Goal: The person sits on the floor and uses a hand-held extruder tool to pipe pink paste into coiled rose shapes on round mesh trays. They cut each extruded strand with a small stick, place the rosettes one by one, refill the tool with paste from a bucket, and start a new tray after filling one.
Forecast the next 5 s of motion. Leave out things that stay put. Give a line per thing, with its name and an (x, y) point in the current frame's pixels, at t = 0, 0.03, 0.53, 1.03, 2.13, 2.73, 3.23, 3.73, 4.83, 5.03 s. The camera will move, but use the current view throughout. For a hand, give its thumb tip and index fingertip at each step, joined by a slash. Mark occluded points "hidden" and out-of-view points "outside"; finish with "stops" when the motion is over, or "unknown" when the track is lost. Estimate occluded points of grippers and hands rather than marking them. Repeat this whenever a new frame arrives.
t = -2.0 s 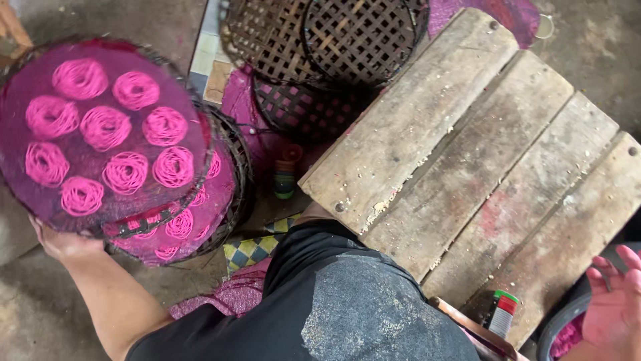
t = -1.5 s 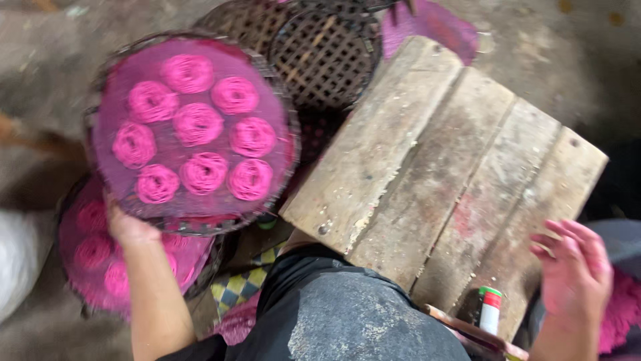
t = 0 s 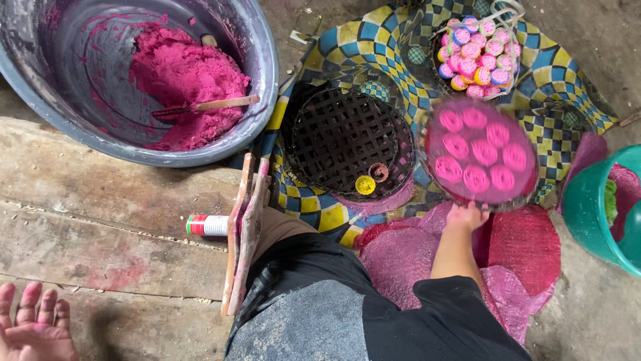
round tray filled with pink rosettes: (479, 153) (480, 161) (472, 184) (472, 184) hidden hidden hidden hidden hidden hidden
dark woven bamboo tray: (349, 140) (349, 140) (349, 140) (349, 140) hidden (71, 313) stops
left hand: outside/(8, 287) outside/(7, 289) outside/(17, 336) outside (54, 348)/(71, 295) outside outside outside outside outside
right hand: (495, 201)/(492, 190) (495, 205)/(492, 196) (423, 163)/(433, 162) (349, 190)/(356, 173) unknown

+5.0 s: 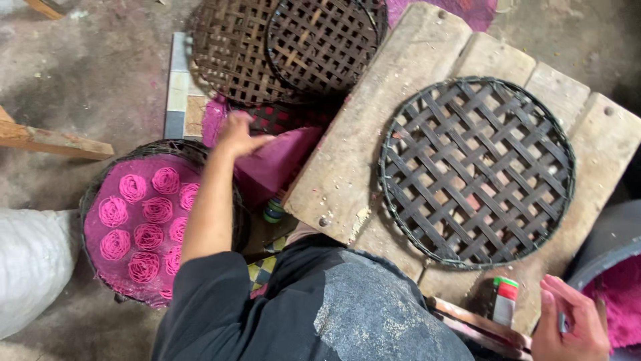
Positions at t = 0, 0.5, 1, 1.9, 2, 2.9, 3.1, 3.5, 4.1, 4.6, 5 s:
round pink mesh liner: (268, 158) (277, 92) (530, 107) (471, 173) (484, 175) stops
extruder barrel with wooden handles and green nozzle: (496, 321) (496, 321) (496, 321) (536, 320) (531, 275) (412, 133) (440, 207) (433, 196) (420, 192) (423, 202) (427, 200)
extruder plunger with wooden handles: (481, 337) (481, 337) (481, 337) (537, 352) (563, 287) (481, 292) (512, 250) (497, 209) (477, 194) (481, 208) (489, 203)
paste knife with wooden handle: (602, 316) (602, 316) (602, 316) (602, 316) (602, 316) (602, 316) (593, 306) (578, 289) outside (566, 306) (623, 289)
left hand: (275, 129)/(252, 110) (248, 81)/(243, 75) (514, 43)/outside (439, 136)/(456, 83) (462, 213)/(501, 157) (401, 180)/(423, 183) (426, 223)/(441, 236) (425, 223)/(426, 222) (420, 218)/(420, 218) (422, 228)/(423, 225) (428, 226)/(428, 223)
right hand: (549, 294)/(552, 290) (552, 281)/(553, 273) (555, 309)/(565, 300) outside/(545, 348) (530, 340)/(535, 321) (539, 326)/(556, 315) (618, 280)/(625, 273) (585, 317)/(611, 319) outside (569, 320)/(575, 294) (617, 307)/(631, 280)

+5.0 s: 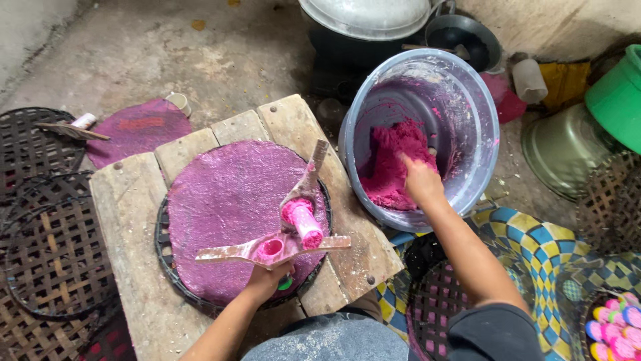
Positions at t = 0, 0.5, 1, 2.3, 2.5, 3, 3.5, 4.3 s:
extruder barrel with wooden handles and green nozzle: (271, 251) (276, 252) (246, 229) (199, 226) (220, 236) (203, 231) (205, 222) (190, 229)
extruder plunger with wooden handles: (302, 206) (309, 208) (264, 173) (200, 171) (231, 174) (206, 170) (203, 167) (188, 162)
paste knife with wooden handle: (404, 160) (402, 153) (397, 198) (269, 221) (239, 216) (241, 238) (248, 238) (257, 200)
left hand: (295, 262)/(294, 259) (297, 266)/(294, 252) (263, 216)/(265, 214) (224, 221)/(207, 207) (238, 224)/(221, 203) (220, 212)/(175, 192) (215, 219)/(165, 194) (216, 241)/(214, 229)
right hand: (411, 172)/(398, 154) (407, 165)/(396, 145) (433, 213)/(414, 202) (303, 245)/(279, 222) (281, 243)/(262, 218) (281, 258)/(256, 239) (293, 253)/(268, 238) (286, 215)/(270, 198)

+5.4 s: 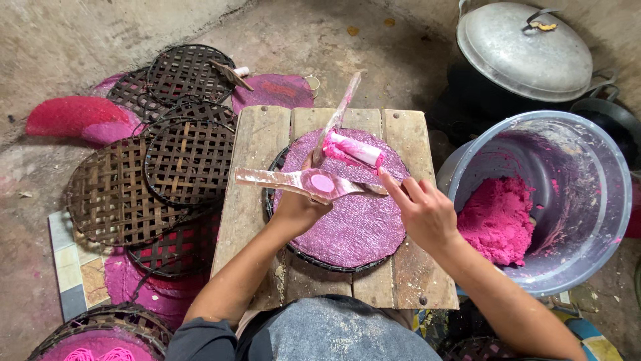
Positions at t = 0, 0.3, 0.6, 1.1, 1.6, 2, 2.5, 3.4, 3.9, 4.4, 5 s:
extruder barrel with wooden handles and green nozzle: (317, 185) (315, 184) (310, 187) (304, 187) (306, 213) (309, 209) (290, 185) (368, 262) (326, 276) (332, 210) (311, 211)
extruder plunger with wooden handles: (335, 140) (334, 139) (323, 131) (321, 139) (343, 185) (344, 176) (314, 140) (425, 226) (353, 288) (375, 181) (330, 196)
paste knife with wooden handle: (369, 165) (377, 165) (374, 160) (374, 173) (347, 215) (335, 213) (330, 218) (456, 219) stops
left hand: (331, 206)/(323, 167) (333, 202)/(305, 150) (333, 200)/(294, 142) (327, 192)/(291, 140) (325, 221)/(326, 184) (324, 207)/(326, 174) (310, 187)/(303, 161) (365, 281)/(381, 274) (351, 290)/(353, 269) (290, 210)/(326, 147) (253, 157)/(264, 154)
right hand: (404, 191)/(381, 170) (408, 187)/(380, 164) (406, 188)/(393, 162) (397, 193)/(377, 176) (380, 230)/(357, 208) (365, 229)/(345, 203) (357, 236)/(344, 215) (458, 232)/(451, 187) (360, 290)/(360, 279) (408, 216)/(374, 242) (365, 212)/(367, 242)

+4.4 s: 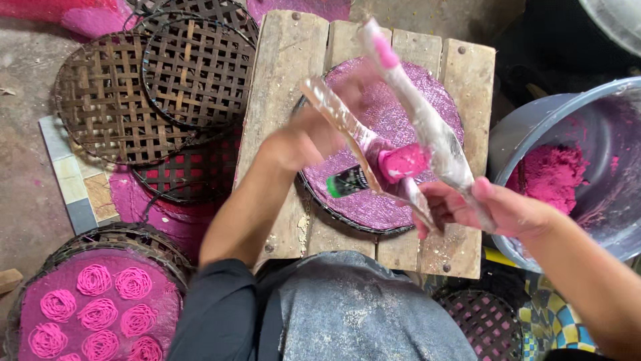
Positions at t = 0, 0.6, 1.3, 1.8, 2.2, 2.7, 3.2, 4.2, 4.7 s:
extruder barrel with wooden handles and green nozzle: (371, 165) (345, 162) (359, 145) (361, 140) (360, 153) (331, 119) (343, 121) (361, 98) (350, 81)
extruder plunger with wooden handles: (431, 138) (370, 148) (384, 132) (392, 134) (394, 139) (353, 105) (360, 100) (385, 78) (366, 62)
left hand: (336, 170)/(387, 90) (282, 86)/(297, 84) (294, 74)/(310, 76) (325, 128)/(334, 121) (304, 109)/(327, 88) (249, 36)/(277, 52) (253, 34)/(283, 49) (307, 52)/(329, 39) outside/(306, 5)
right hand: (468, 190)/(411, 206) (408, 172)/(399, 202) (416, 155)/(419, 172) (421, 155)/(407, 163) (428, 160)/(406, 180) (385, 118)/(385, 144) (388, 109)/(391, 141) (415, 95)/(403, 130) (394, 74)/(394, 93)

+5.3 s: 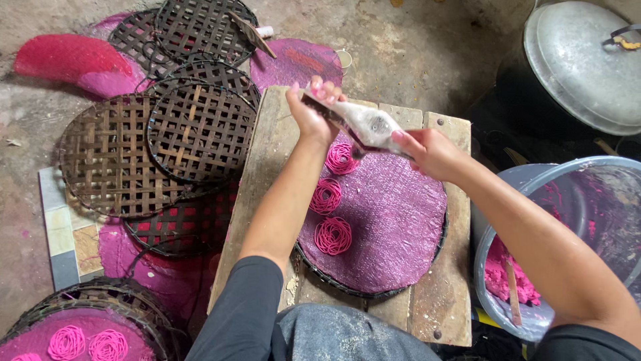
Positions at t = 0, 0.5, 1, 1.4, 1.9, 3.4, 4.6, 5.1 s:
extruder barrel with wooden handles and green nozzle: (359, 141) (360, 136) (381, 124) (384, 135) (381, 131) (478, 248) (312, 354) (313, 257)
extruder plunger with wooden handles: (373, 126) (375, 124) (403, 118) (401, 124) (396, 120) (503, 245) outside (409, 299)
left hand: (292, 72)/(314, 87) (330, 91)/(355, 120) (343, 117)/(347, 108) (336, 44)/(351, 73) (337, 51)/(349, 73) (292, 224)/(275, 193) (363, 346)/(367, 329) (317, 283)/(340, 274)
right hand: (393, 137)/(396, 141) (398, 136)/(394, 142) (422, 137)/(411, 146) (420, 138)/(417, 141) (417, 135)/(414, 140) (495, 285)/(455, 261) outside/(417, 345) (451, 315)/(470, 303)

